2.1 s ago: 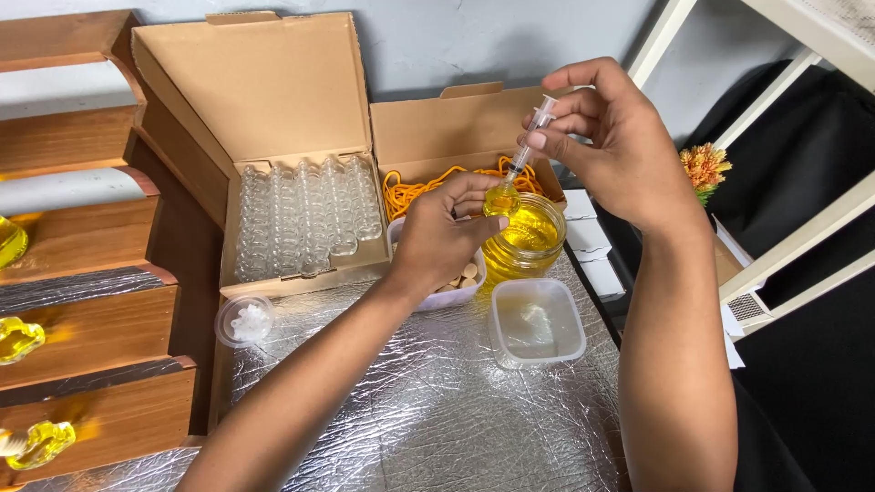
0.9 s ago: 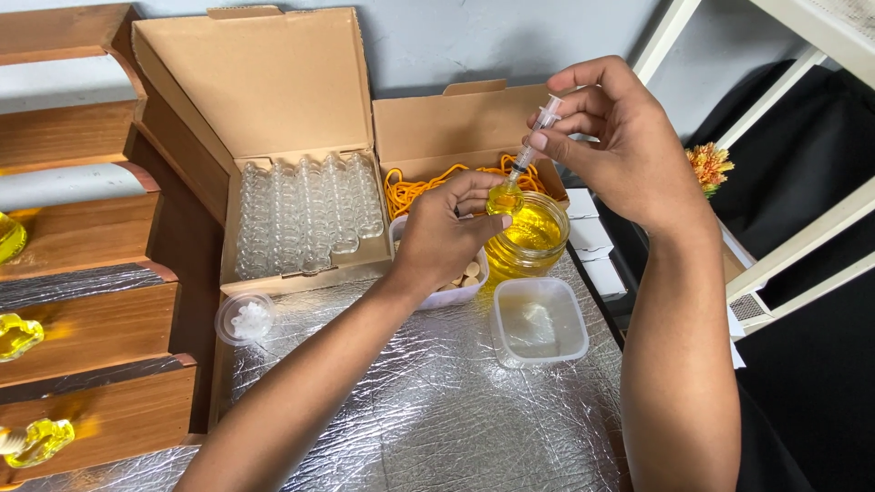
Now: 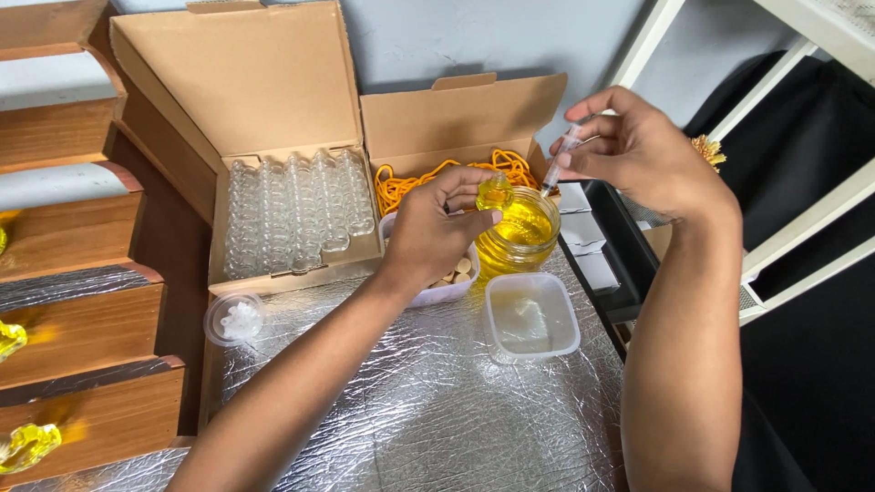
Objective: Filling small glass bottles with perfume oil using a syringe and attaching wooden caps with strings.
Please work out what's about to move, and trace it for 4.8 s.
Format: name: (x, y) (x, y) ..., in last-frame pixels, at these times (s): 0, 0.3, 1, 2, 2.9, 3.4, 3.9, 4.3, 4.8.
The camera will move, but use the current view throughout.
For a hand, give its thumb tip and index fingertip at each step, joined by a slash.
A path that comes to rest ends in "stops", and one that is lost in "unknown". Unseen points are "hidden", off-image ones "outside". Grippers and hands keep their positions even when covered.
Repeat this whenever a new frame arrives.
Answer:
clear plastic syringe: (562, 157) (559, 161) (530, 281) (527, 340) stops
small glass bottle of yellow oil: (494, 194) (495, 194) (495, 196) (497, 194) (494, 213) (337, 353) (342, 370) stops
left hand: (501, 214)/(500, 177) (501, 213)/(499, 177) (501, 217)/(496, 181) (493, 217)/(483, 143) (493, 248)/(495, 169) (334, 368)/(334, 329) (334, 389)/(337, 365) stops
right hand: (565, 163)/(569, 124) (559, 173)/(565, 130) (531, 288)/(539, 276) (513, 217)/(517, 169) (517, 230)/(507, 207) (355, 366)/(338, 351) (364, 373)/(345, 351) (368, 371)/(347, 355) (367, 373)/(348, 358)

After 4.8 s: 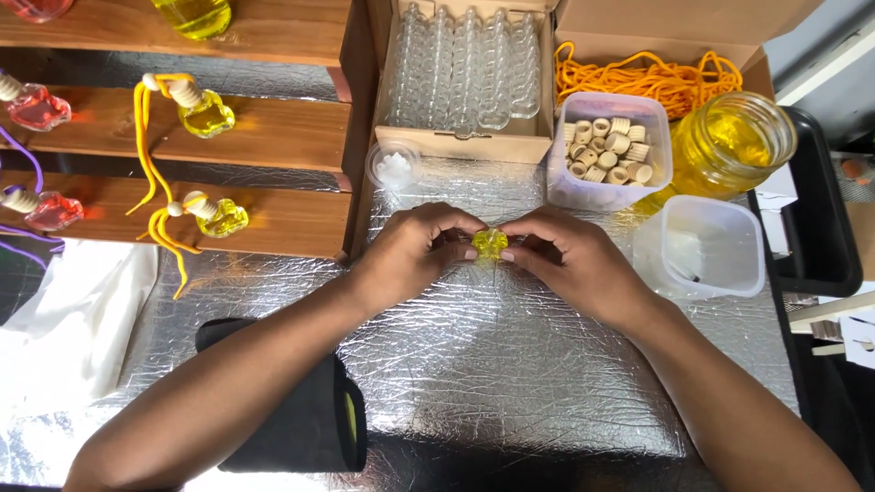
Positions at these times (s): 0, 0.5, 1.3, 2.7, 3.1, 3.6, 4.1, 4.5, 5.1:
right hand: (512, 249)/(496, 229) (513, 249)/(498, 229) (396, 149)/(397, 147) (413, 155)/(401, 166) (399, 160)/(394, 171) (394, 154)/(383, 147) (457, 171)/(485, 182) (526, 229)/(503, 210) (531, 219)/(514, 208)

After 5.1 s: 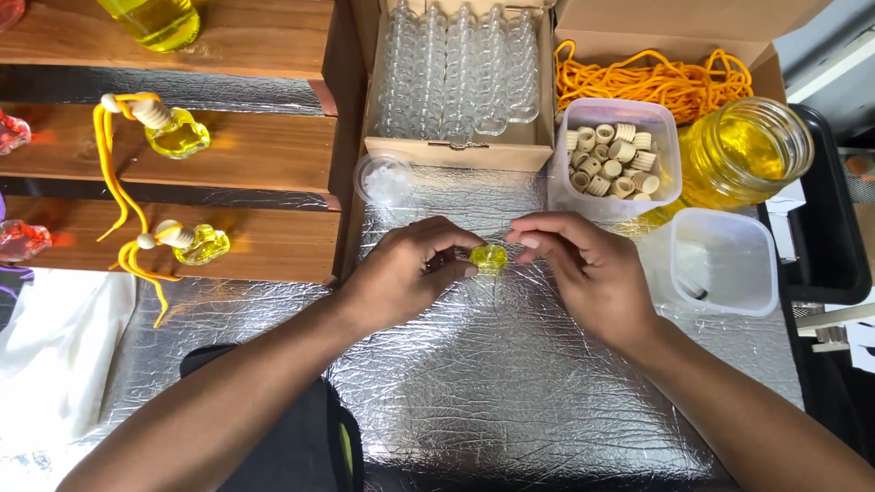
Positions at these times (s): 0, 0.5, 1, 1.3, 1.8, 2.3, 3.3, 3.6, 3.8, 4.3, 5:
small glass bottle of yellow oil: (488, 257) (489, 258) (489, 259) (486, 259) (486, 255) (487, 256) (501, 269) (500, 271) (499, 265) stops
tiny translucent plastic stopper: (513, 236) (507, 238) (503, 243) (487, 247) hidden hidden (502, 247) (501, 248) (501, 245) (504, 240) (507, 235)
left hand: (471, 264)/(482, 248) (472, 266)/(484, 247) (472, 266)/(484, 249) (473, 265)/(484, 248) (469, 261)/(486, 245) (476, 261)/(488, 244) (483, 286)/(492, 263) (480, 289)/(492, 266) (479, 284)/(491, 260) (482, 271)/(488, 250) (477, 266)/(484, 236)
right hand: (535, 238)/(517, 227) (514, 240)/(506, 228) (512, 253)/(500, 230) (505, 256)/(490, 249) (520, 252)/(487, 246) (510, 257)/(484, 242) (500, 306)/(505, 238) (500, 303)/(503, 239) (500, 297)/(505, 238) (497, 289)/(508, 231) (494, 284)/(508, 225)

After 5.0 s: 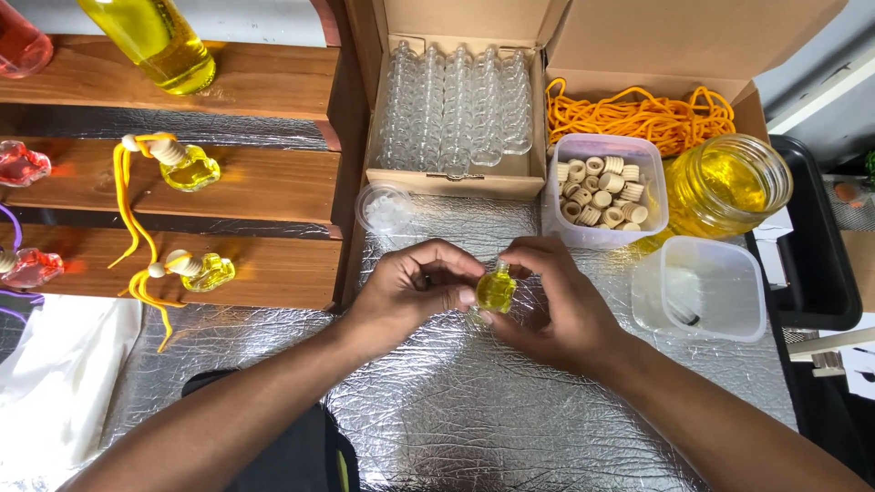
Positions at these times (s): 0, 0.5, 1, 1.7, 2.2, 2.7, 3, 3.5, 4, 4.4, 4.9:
small glass bottle of yellow oil: (495, 290) (490, 279) (487, 276) (483, 254) (488, 249) stops
tiny translucent plastic stopper: (503, 265) (492, 257) (485, 255) (483, 242) (489, 240) (488, 240) (489, 242) hidden hidden hidden hidden
left hand: (474, 295)/(481, 265) (481, 290)/(477, 251) (466, 273)/(470, 257) (460, 257)/(475, 239) (453, 266)/(478, 245) (454, 265)/(478, 244) (440, 260)/(473, 251) (459, 314)/(476, 339) (480, 321)/(518, 331) (495, 331)/(526, 335) (556, 285)/(557, 244)
right hand: (491, 312)/(503, 256) (493, 307)/(493, 247) (494, 295)/(490, 252) (499, 267)/(488, 243) (505, 262)/(503, 260) (504, 262)/(508, 254) (501, 270)/(501, 266) (606, 189)/(617, 202) (584, 179)/(582, 185) (570, 178)/(577, 162) (612, 263)/(595, 263)

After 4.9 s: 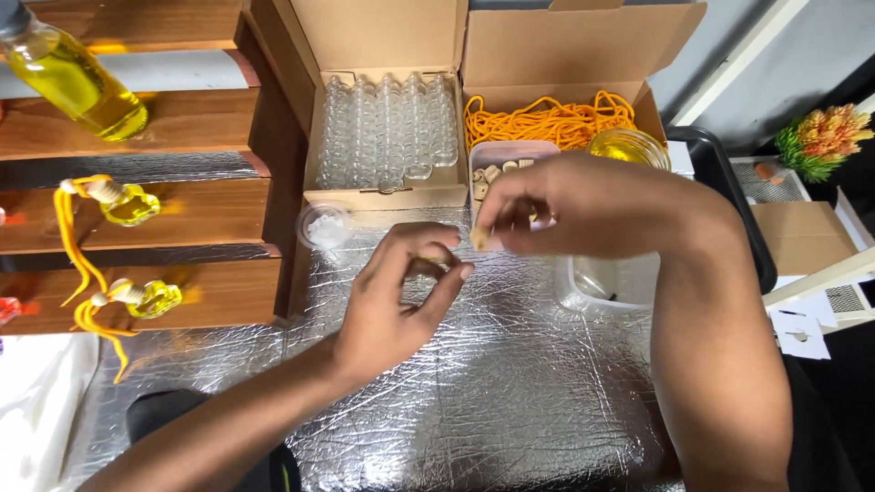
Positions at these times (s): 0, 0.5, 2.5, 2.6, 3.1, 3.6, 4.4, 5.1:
ribbed wooden cap: (483, 239) (465, 280) (466, 302) (459, 303) hidden hidden (424, 259) (437, 270)
orange cord: hidden hidden outside (530, 59) (484, 331) (490, 350) (474, 337) (466, 332)
left hand: (465, 273)/(453, 236) (461, 296)/(464, 265) (473, 321)/(475, 295) (461, 315)/(452, 257) (452, 301)/(470, 289) (464, 355)/(486, 351) (432, 279)/(423, 247) (458, 297)/(435, 263)
right hand: (499, 246)/(491, 249) (477, 265)/(489, 268) outside/(584, 23) (570, 100)/(562, 109) (473, 282)/(470, 288) (475, 275)/(465, 271) (467, 270)/(456, 257) (465, 276)/(460, 269)

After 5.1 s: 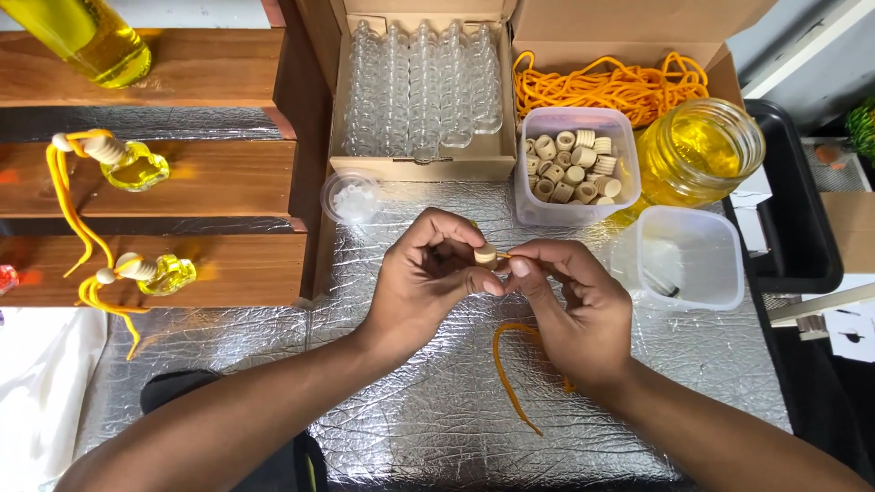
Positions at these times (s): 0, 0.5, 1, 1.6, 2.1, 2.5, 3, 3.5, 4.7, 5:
ribbed wooden cap: (485, 254) (503, 255) (502, 260) (504, 269) (505, 267) (505, 270) (502, 270) (505, 270) (501, 243) (504, 248)
left hand: (509, 286)/(483, 246) (499, 267)/(492, 238) (503, 268)/(500, 237) (505, 276)/(510, 248) (506, 274)/(511, 247) (506, 279)/(509, 249) (500, 276)/(505, 248) (502, 278)/(506, 251) (489, 254)/(492, 234) (488, 260)/(494, 245)
right hand: (519, 263)/(513, 254) (524, 253)/(513, 245) (528, 253)/(512, 251) (510, 256)/(501, 254) (514, 253)/(508, 248) (513, 255)/(511, 253) (514, 250)/(510, 251) (514, 252)/(510, 255) (508, 258)/(509, 234) (509, 261)/(516, 237)

